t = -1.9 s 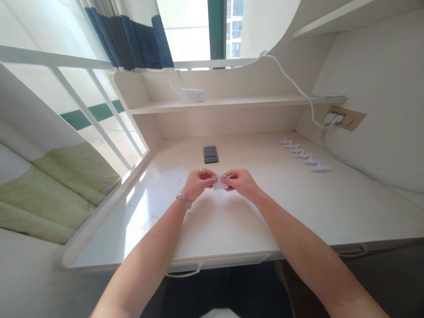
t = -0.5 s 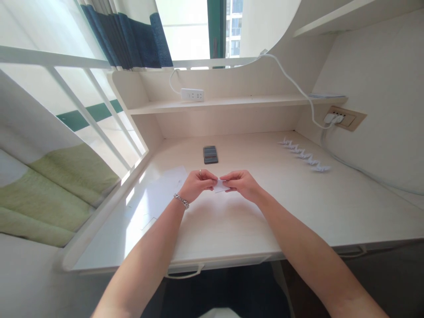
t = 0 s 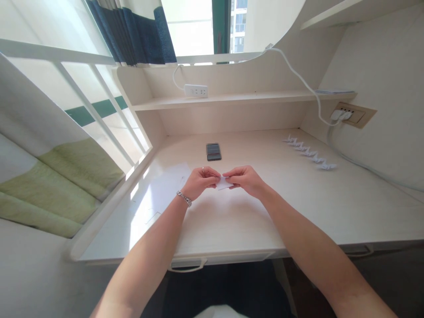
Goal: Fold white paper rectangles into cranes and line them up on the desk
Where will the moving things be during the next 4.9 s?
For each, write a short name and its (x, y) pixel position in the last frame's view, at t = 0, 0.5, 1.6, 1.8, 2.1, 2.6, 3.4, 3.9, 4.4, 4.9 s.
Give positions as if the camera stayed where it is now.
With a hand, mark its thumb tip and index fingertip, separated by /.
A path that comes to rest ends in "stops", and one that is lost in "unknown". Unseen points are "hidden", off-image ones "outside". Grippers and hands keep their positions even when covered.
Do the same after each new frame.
left hand: (220, 180)/(219, 178) (220, 179)/(220, 177) (220, 177)/(220, 172) (219, 173)/(219, 169) (223, 175)/(220, 171) (221, 173)/(219, 169) (222, 174)/(219, 169) (218, 167)/(217, 166) (222, 176)/(218, 168) (221, 175)/(218, 170)

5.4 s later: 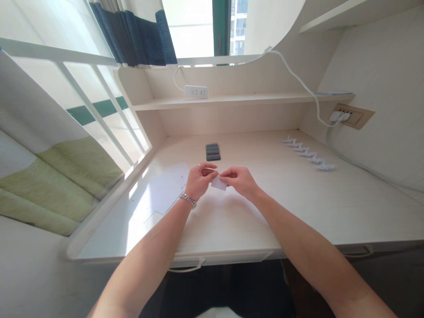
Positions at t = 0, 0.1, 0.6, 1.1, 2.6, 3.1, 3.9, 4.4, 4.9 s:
folded white paper: (219, 182) (219, 182) (217, 182) (217, 182) (217, 180) (208, 174) (237, 173) (216, 180) (216, 173)
left hand: (220, 173)/(216, 169) (219, 170)/(216, 167) (220, 174)/(216, 168) (219, 174)/(214, 168) (220, 173)/(213, 168) (209, 165)/(200, 162) (212, 178)/(211, 181) (219, 171)/(216, 176) (219, 169)/(217, 172)
right hand: (220, 179)/(221, 178) (220, 178)/(221, 177) (219, 178)/(220, 181) (220, 179)/(221, 183) (221, 175)/(222, 180) (225, 174)/(225, 177) (237, 171)/(238, 173) (223, 180)/(224, 183) (222, 177)/(223, 180)

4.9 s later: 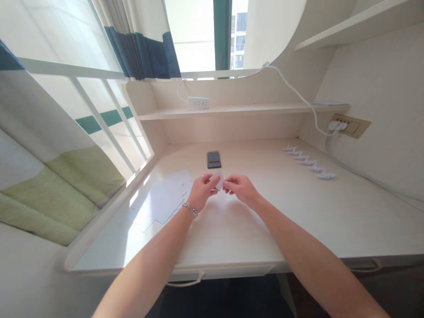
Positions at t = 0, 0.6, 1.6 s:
left hand: (220, 177)/(219, 180) (226, 186)/(221, 187) (223, 186)/(221, 185)
right hand: (223, 185)/(224, 188) (226, 179)/(229, 180) (228, 184)/(226, 181)

